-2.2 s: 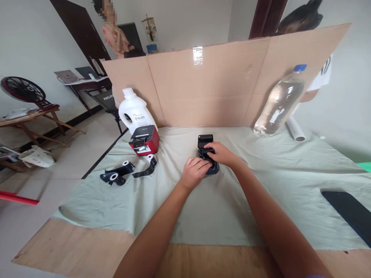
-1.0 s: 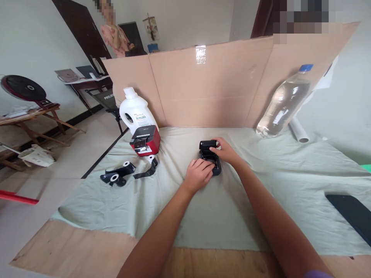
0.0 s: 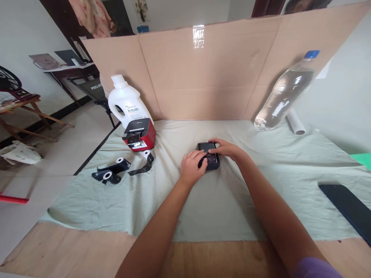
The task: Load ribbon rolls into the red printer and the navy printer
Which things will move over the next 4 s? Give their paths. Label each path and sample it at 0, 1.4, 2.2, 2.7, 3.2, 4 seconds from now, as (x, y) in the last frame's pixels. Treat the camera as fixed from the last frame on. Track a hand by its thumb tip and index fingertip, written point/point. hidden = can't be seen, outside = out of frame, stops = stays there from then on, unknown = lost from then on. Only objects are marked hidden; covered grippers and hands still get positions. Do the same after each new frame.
navy portable printer: (209, 156) (271, 139) stops
red printer with black lid: (140, 135) (140, 135) (142, 135) (143, 135) (165, 131) (208, 159)
left hand: (205, 158)/(207, 154) (273, 151)/(269, 132) (131, 125)/(126, 118) (128, 135)/(129, 130) (151, 130)/(153, 124) (196, 164)/(194, 150)
right hand: (209, 150)/(207, 142) (294, 132)/(277, 132) (202, 138)/(199, 132) (137, 145)/(147, 123) (161, 140)/(173, 120) unknown

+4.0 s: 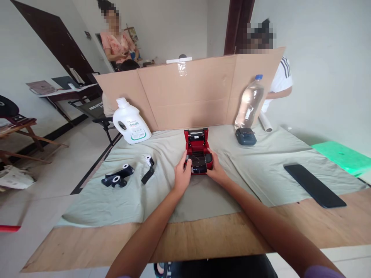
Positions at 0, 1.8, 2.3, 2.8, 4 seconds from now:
black ribbon roll: (150, 161) (150, 161) (151, 161) (200, 148) (198, 150)
black ribbon roll: (198, 158) (137, 171) (138, 160) stops
left hand: (189, 159)/(187, 150) (142, 156)/(138, 155) (153, 159)/(150, 156) (199, 146)/(196, 139) (194, 167)/(200, 161)

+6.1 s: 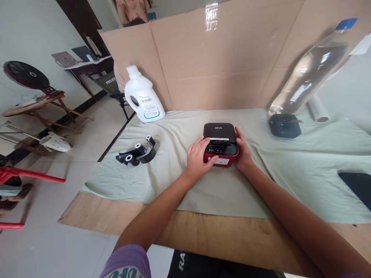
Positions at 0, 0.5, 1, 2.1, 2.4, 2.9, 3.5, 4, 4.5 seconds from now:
navy portable printer: (285, 126) (285, 126) (285, 126) (285, 126) (285, 126) (285, 126) (285, 126) (284, 125) (264, 128)
red printer with black lid: (220, 144) (219, 144) (219, 145) (219, 145) (194, 129) (156, 118) (156, 123) stops
left hand: (216, 155)/(211, 140) (217, 155)/(211, 142) (215, 156)/(208, 140) (215, 164)/(209, 145) (193, 147)/(190, 136) (156, 130)/(155, 122) (142, 120)/(136, 112) (231, 180)/(233, 164) (232, 186)/(234, 168)
right hand: (234, 139)/(234, 127) (232, 139)/(232, 126) (236, 137)/(234, 127) (227, 162)/(231, 140) (199, 146)/(204, 121) (157, 129)/(164, 109) (191, 132)/(191, 120) (284, 128)/(308, 122) (256, 135)/(274, 128)

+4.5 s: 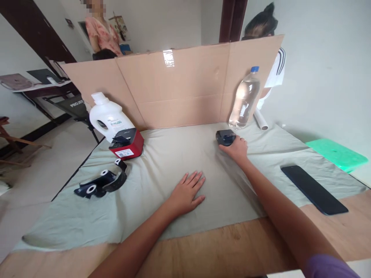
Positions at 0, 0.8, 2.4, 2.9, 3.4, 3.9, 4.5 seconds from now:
navy portable printer: (225, 138) (191, 158) stops
left hand: (204, 197)/(205, 179) (203, 198)/(206, 183) (179, 158)/(179, 157) (182, 159)/(180, 160) (184, 158)/(181, 159) stops
right hand: (220, 145)/(232, 138) (187, 162)/(198, 150) (185, 168)/(197, 152) stops

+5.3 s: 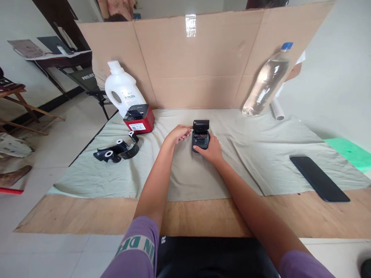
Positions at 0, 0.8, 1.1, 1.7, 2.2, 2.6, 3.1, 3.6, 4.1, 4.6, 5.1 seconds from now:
navy portable printer: (201, 137) (201, 138) (201, 137) (200, 136) (201, 137) (200, 137) (201, 130) (201, 130) (201, 130) (201, 135) (200, 140)
black ribbon roll: (201, 137) (202, 134) (203, 125) (149, 147) (150, 143) stops
black ribbon roll: (133, 137) (133, 137) (133, 137) (133, 139) (133, 141) (153, 134) (199, 139) (201, 131) (199, 134) (201, 138) hidden
left hand: (192, 134)/(195, 130) (199, 137)/(204, 137) (198, 128)/(202, 125) (152, 141)/(151, 141) (138, 136)/(134, 133) (151, 129)/(148, 126) (199, 140)/(193, 135) (203, 145)/(194, 138) (205, 146)/(196, 139) (204, 147)/(202, 145) (206, 150)/(207, 151)
right hand: (195, 146)/(207, 133) (195, 146)/(208, 133) (194, 146)/(208, 133) (194, 146)/(208, 133) (195, 146)/(208, 133) (197, 143)/(208, 131) (201, 141)/(198, 140) (203, 129)/(199, 128) (203, 132)/(200, 132) (204, 124)/(202, 121) (202, 135)/(200, 129)

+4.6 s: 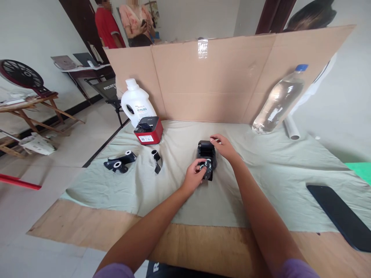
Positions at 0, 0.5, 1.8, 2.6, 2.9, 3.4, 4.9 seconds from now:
navy portable printer: (207, 154) (205, 157) (261, 143) (267, 145) stops
red printer with black lid: (149, 131) (149, 131) (149, 131) (149, 131) (149, 131) (149, 128) (203, 153)
left hand: (209, 167)/(207, 162) (211, 170)/(212, 170) (259, 153)/(256, 141) (225, 139)/(229, 130) (136, 123)/(132, 118) (140, 131)/(137, 128) (188, 161)/(187, 152)
right hand: (210, 141)/(208, 138) (208, 152)/(206, 145) (285, 137)/(269, 136) (254, 132)/(255, 122) (183, 139)/(182, 131) (147, 138)/(155, 125) (199, 172)/(219, 148)

